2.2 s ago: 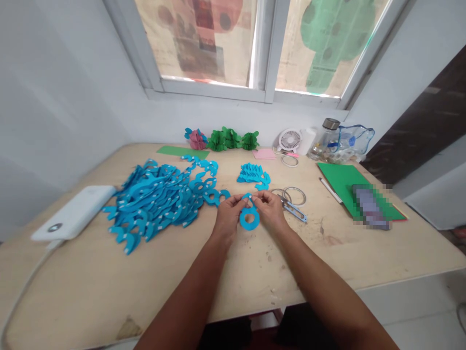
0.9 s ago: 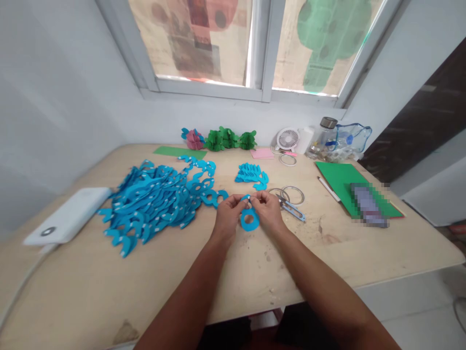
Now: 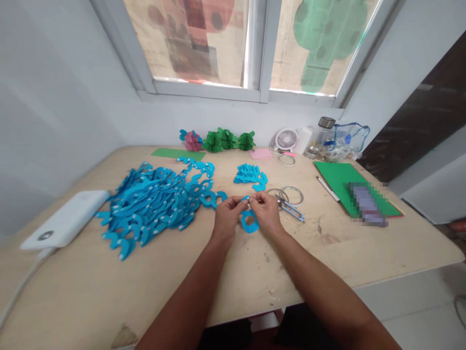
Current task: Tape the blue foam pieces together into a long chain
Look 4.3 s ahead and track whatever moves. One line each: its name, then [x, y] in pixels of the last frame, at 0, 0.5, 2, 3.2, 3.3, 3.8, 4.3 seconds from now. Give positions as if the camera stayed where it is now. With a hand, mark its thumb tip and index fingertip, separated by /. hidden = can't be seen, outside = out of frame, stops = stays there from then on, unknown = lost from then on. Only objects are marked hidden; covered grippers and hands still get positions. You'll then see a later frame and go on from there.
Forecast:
right hand: [251, 200]/[251, 203] [251, 199]/[248, 204] [255, 198]/[254, 202] [280, 201]/[276, 200] stops

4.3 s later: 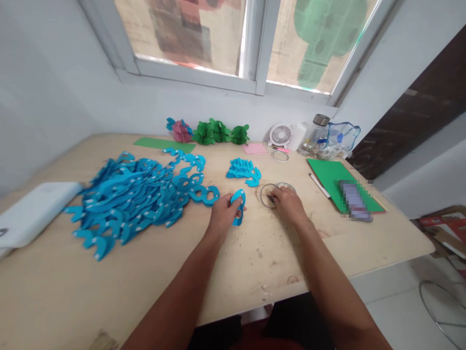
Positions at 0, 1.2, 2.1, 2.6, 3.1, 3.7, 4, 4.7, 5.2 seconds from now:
left hand: [244, 197]/[242, 206] [243, 198]/[242, 205] [244, 199]/[245, 199] [251, 204]/[247, 205] [245, 201]/[241, 201] [245, 200]/[241, 202] [246, 202]/[240, 199] [247, 199]/[243, 195] [247, 199]/[243, 195]
right hand: [276, 198]/[271, 198] [275, 192]/[272, 194] [251, 207]/[243, 194] [259, 200]/[253, 190] [256, 205]/[244, 202] [255, 206]/[242, 204] [255, 207]/[242, 204] [251, 205]/[243, 203] [252, 203]/[243, 202]

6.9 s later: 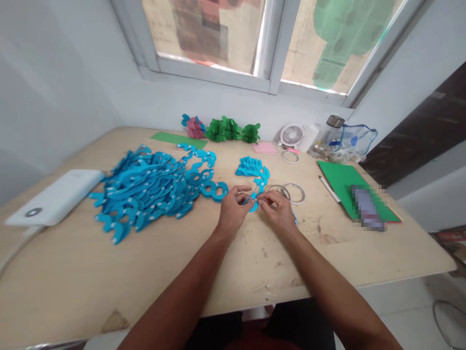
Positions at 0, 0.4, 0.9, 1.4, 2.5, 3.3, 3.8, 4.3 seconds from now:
left hand: [255, 201]/[252, 190] [256, 199]/[254, 193] [253, 198]/[248, 192] [254, 197]/[250, 190] [256, 198]/[250, 190] [252, 198]/[240, 190] [254, 198]/[246, 190] [257, 195]/[255, 192]
right hand: [260, 201]/[256, 201] [262, 200]/[259, 201] [260, 203]/[257, 204] [259, 202]/[256, 202] [260, 201]/[253, 199] [259, 203]/[249, 199] [260, 199]/[259, 200] [263, 198]/[267, 203]

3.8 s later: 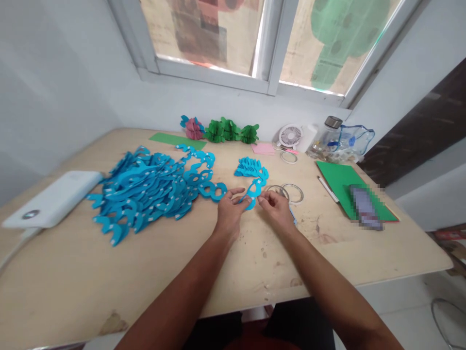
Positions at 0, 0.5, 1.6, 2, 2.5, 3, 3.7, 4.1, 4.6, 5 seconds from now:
blue curved foam chain piece: [253, 195] [260, 197] [261, 203] [264, 206] [253, 194] [206, 186] hidden hidden hidden hidden
small blue-handled thread snips: [291, 211] [291, 211] [291, 211] [291, 211] [291, 211] [291, 211] [291, 211] [291, 211] [287, 197] [299, 187]
left hand: [253, 198]/[245, 190] [256, 195]/[254, 192] [264, 205]/[262, 208] [268, 209]/[264, 217] [255, 199]/[251, 205] [206, 192]/[202, 187] [269, 202]/[271, 200] [272, 207]/[274, 210] [271, 205]/[273, 207] [269, 196]/[267, 198]
right hand: [259, 200]/[258, 200] [262, 198]/[266, 203] [265, 196]/[268, 204] [272, 193]/[271, 201] [280, 189]/[274, 194] [285, 189]/[277, 191] [291, 193]/[290, 196] [293, 192]/[291, 192] [283, 205]/[282, 193] [292, 193]/[291, 184]

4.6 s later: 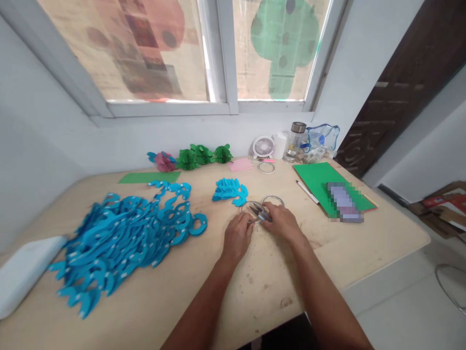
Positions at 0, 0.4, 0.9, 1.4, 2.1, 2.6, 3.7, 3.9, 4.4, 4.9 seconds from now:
small blue-handled thread snips: [263, 214] [272, 202] [274, 196] [275, 195] [282, 194] [276, 196] [281, 192] [271, 197] [269, 198] [268, 199]
left hand: [251, 224]/[253, 226] [246, 217]/[244, 220] [251, 219]/[248, 222] [253, 220]/[250, 224] [252, 218]/[251, 225] [256, 219]/[253, 209] [247, 216]/[248, 205] stops
right hand: [264, 221]/[262, 208] [269, 207]/[268, 197] [266, 201]/[266, 201] [265, 202]/[269, 204] [269, 201]/[272, 202] [263, 204]/[266, 206] [276, 194]/[272, 201] [272, 194]/[266, 207] [270, 196]/[265, 208] [269, 197]/[263, 209]

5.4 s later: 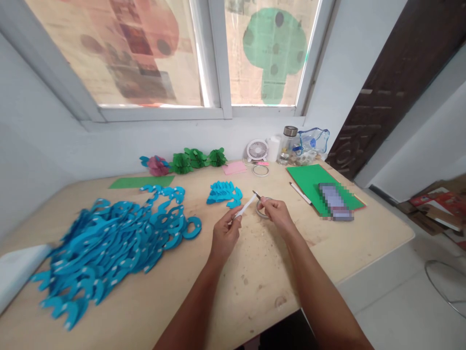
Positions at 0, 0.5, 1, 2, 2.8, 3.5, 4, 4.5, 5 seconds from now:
right hand: [262, 198]/[259, 211] [263, 199]/[261, 211] [259, 201]/[257, 211] [259, 201]/[258, 211] [255, 204]/[259, 216] stops

